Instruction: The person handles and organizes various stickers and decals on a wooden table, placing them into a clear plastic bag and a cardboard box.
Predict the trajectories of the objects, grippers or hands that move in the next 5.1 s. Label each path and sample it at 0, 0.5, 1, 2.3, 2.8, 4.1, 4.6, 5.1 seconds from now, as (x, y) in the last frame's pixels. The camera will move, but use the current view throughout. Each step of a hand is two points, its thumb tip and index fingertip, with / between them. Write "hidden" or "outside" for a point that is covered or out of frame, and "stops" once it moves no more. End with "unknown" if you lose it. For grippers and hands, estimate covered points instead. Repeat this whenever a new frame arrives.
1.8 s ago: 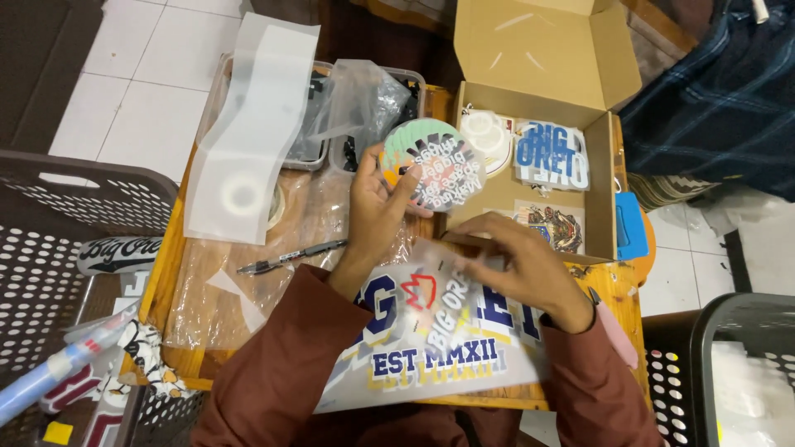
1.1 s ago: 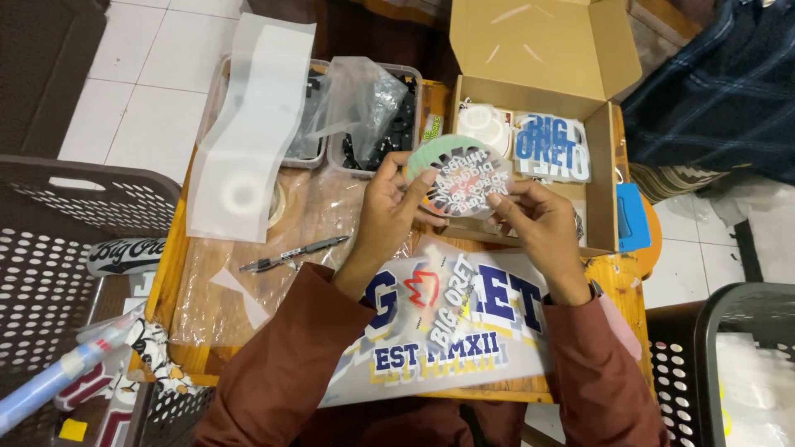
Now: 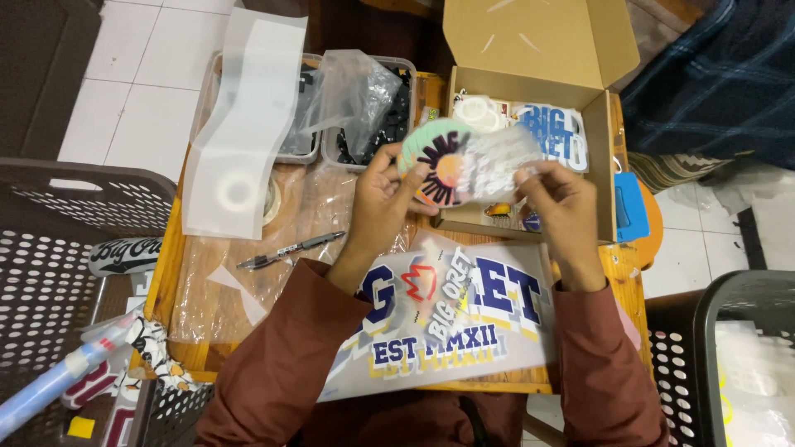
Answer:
stack of round green and pink stickers: (440, 161) (514, 158) (480, 198) (474, 194) stops
translucent 'Making space' text decal: (499, 165) (644, 121) (603, 128) (442, 145) (447, 147) (439, 156) (471, 185) (478, 208)
translucent 'Making space' text decal: (504, 168) (640, 128) (605, 134) (517, 156) (522, 155) (515, 186) (477, 189) (484, 211)
left hand: (422, 165)/(420, 149) (488, 151)/(522, 110) (466, 172)/(482, 161) (418, 154)/(413, 140) (425, 164)/(424, 171) (418, 160)/(397, 110) (473, 207)/(470, 206) (460, 194)/(459, 184)
right hand: (520, 175)/(519, 171) (644, 154)/(648, 151) (613, 153)/(612, 153) (546, 160)/(546, 152) (553, 162)/(553, 152) (533, 171)/(540, 147) (496, 197)/(488, 185) (492, 207)/(489, 187)

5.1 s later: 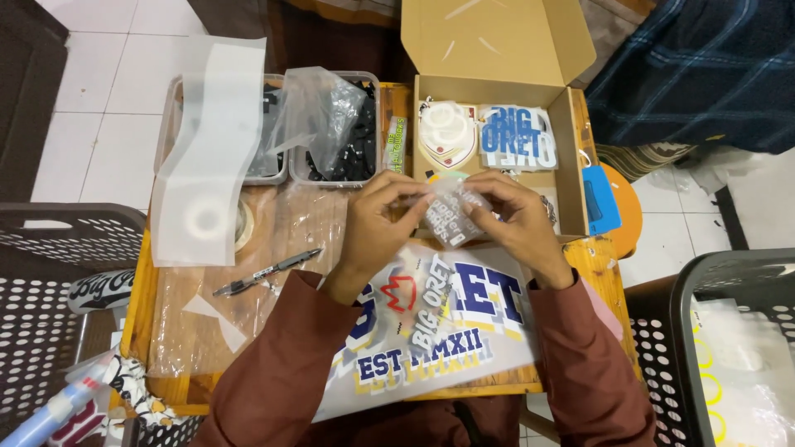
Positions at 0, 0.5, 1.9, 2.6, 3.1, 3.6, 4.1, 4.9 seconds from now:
translucent 'Making space' text decal: (450, 215) (403, 159) (460, 202) (466, 204) (450, 206) stops
translucent 'Making space' text decal: (456, 217) (474, 189) (461, 205) (467, 206) (450, 206) stops
white BIG ORET decal with red crown: (415, 298) (415, 298) (415, 298) (415, 298) (415, 298) (416, 301) (532, 126) (619, 110)
left hand: (432, 201)/(431, 193) (384, 164)/(380, 159) (435, 206)/(436, 157) (418, 197)/(432, 186) (412, 190)/(427, 187) (403, 183)/(412, 178) (387, 182)/(385, 212) (408, 313)/(408, 257)
right hand: (467, 212)/(462, 192) (483, 201)/(499, 155) (475, 196)/(482, 182) (479, 198)/(485, 190) (464, 239)/(467, 228) (456, 279)/(453, 266) (579, 154)/(580, 144) (629, 154)/(636, 151)

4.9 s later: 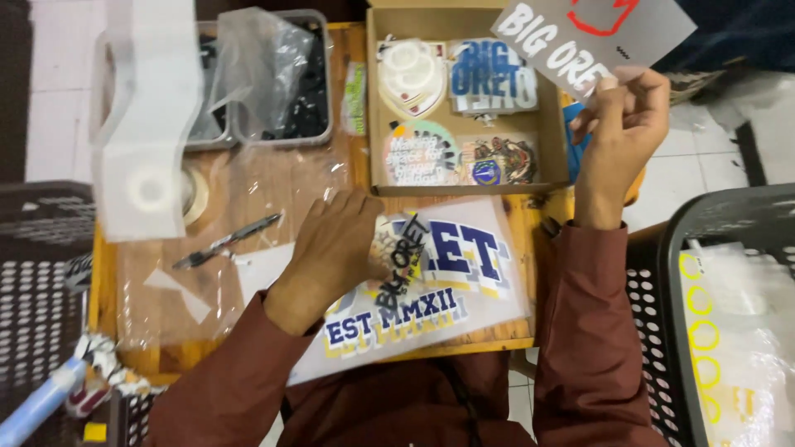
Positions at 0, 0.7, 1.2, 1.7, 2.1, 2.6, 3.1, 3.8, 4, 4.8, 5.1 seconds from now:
white BIG ORET decal with red crown: (590, 27) (543, 46) (530, 50) (457, 113) (464, 191) (419, 167) (506, 91) (441, 120) (437, 113) stops
black-lettered BIG ORET decal: (402, 263) (403, 256) (403, 267) (357, 177) (391, 166) (416, 165) (509, 101) (439, 131) (431, 127) (436, 131) (432, 140)
cream and orange MEGA sticker: (385, 242) (384, 239) (378, 252) (320, 152) (365, 134) (368, 132) (342, 110) (380, 123) (394, 146) (402, 155) (408, 162)
left hand: (379, 274)/(374, 216) (385, 274)/(372, 217) (380, 264)/(376, 233) (333, 205)/(319, 151) (375, 176)/(362, 140) (379, 157)/(379, 150) (325, 114)/(348, 105) (369, 140)/(375, 123) (376, 148)/(373, 115) (355, 132)/(388, 131) (382, 146)/(389, 133)
right hand: (611, 83)/(618, 79) (580, 85)/(589, 80) (570, 85)/(579, 77) (516, 122)/(518, 105) (493, 153)/(486, 148) (451, 160)/(457, 145) (529, 124)/(539, 92) (465, 137)/(469, 119) (470, 132)/(478, 111) (468, 132)/(472, 119) (462, 130)/(465, 132)

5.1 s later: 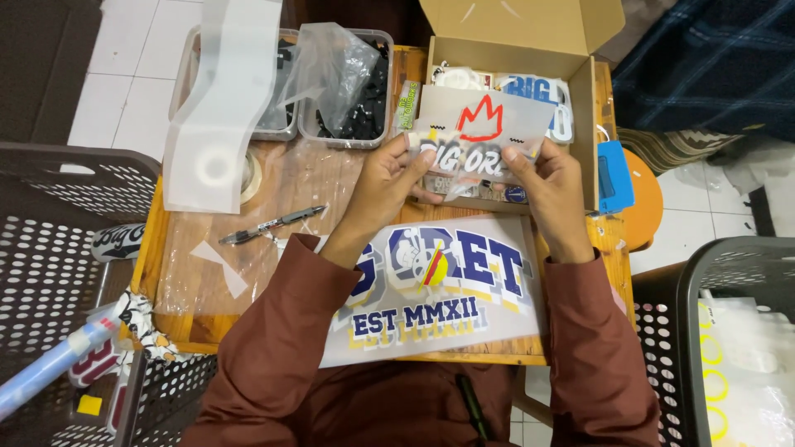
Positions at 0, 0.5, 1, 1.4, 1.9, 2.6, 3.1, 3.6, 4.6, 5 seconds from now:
white BIG ORET decal with red crown: (481, 130) (474, 126) (474, 126) (495, 121) (528, 115) (496, 161) (520, 157) stops
black-lettered BIG ORET decal: (477, 154) (471, 156) (471, 156) (481, 153) (517, 138) (484, 175) (480, 174) hidden hidden hidden
left hand: (430, 154)/(436, 145) (425, 148)/(433, 143) (421, 145)/(435, 141) (428, 144)/(442, 141) (443, 96)/(448, 58) (470, 111)/(475, 79) (484, 117)/(484, 72) (517, 129)/(522, 108) (492, 174)/(486, 158) (498, 161)/(485, 152)
right hand: (504, 149)/(505, 152) (500, 155)/(508, 143) (501, 157)/(509, 152) (499, 158)/(511, 141) (540, 146)/(540, 130) (505, 183)/(534, 153) (545, 162)/(555, 142) (600, 148)/(610, 127) (545, 141)/(545, 116) (548, 138)/(545, 116)

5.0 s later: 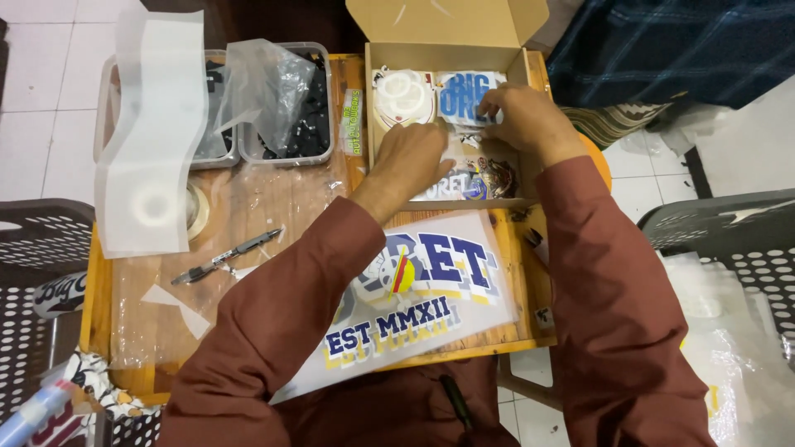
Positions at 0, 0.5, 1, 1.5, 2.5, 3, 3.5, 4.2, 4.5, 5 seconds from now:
stack of blue and white BIG ORET decals: (471, 98) (476, 101) (474, 98) (477, 89) (483, 59) (483, 74) (465, 96) (476, 53) (479, 61) (480, 79)
left hand: (446, 164)/(433, 156) (441, 134)/(432, 127) (451, 138)/(445, 105) (447, 136)/(439, 81) (455, 68)/(456, 50) (457, 93)/(464, 67) (427, 113)/(441, 83) (446, 68)/(433, 47) (458, 84)/(456, 72) (460, 92)/(455, 85)
right hand: (491, 134)/(485, 114) (488, 139)/(480, 119) (495, 138)/(485, 96) (500, 111)/(484, 89) (513, 74)/(513, 38) (512, 91)/(509, 60) (483, 112)/(484, 84) (562, 47)/(523, 29) (503, 72)/(516, 33) (506, 89)/(520, 64)

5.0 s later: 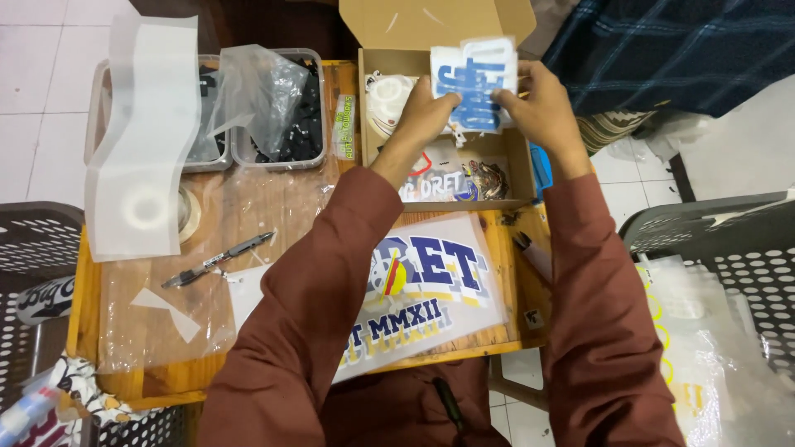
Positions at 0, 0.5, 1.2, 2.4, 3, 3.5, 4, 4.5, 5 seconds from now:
stack of blue and white BIG ORET decals: (475, 84) (473, 101) (475, 99) (459, 106) stops
left hand: (455, 97)/(450, 90) (478, 111)/(454, 90) (479, 135)/(471, 103) (498, 302)/(510, 264) (363, 311)/(362, 285) (396, 359)/(400, 335) (431, 413)/(442, 391) (436, 433)/(455, 419) unknown
right hand: (499, 94)/(513, 71) (527, 115)/(524, 97) (528, 117)/(526, 97) (521, 123)/(517, 113) (463, 166)/(467, 151) (451, 178)/(459, 163) (503, 154)/(497, 138) (497, 157)/(489, 146) (488, 131)/(483, 127)

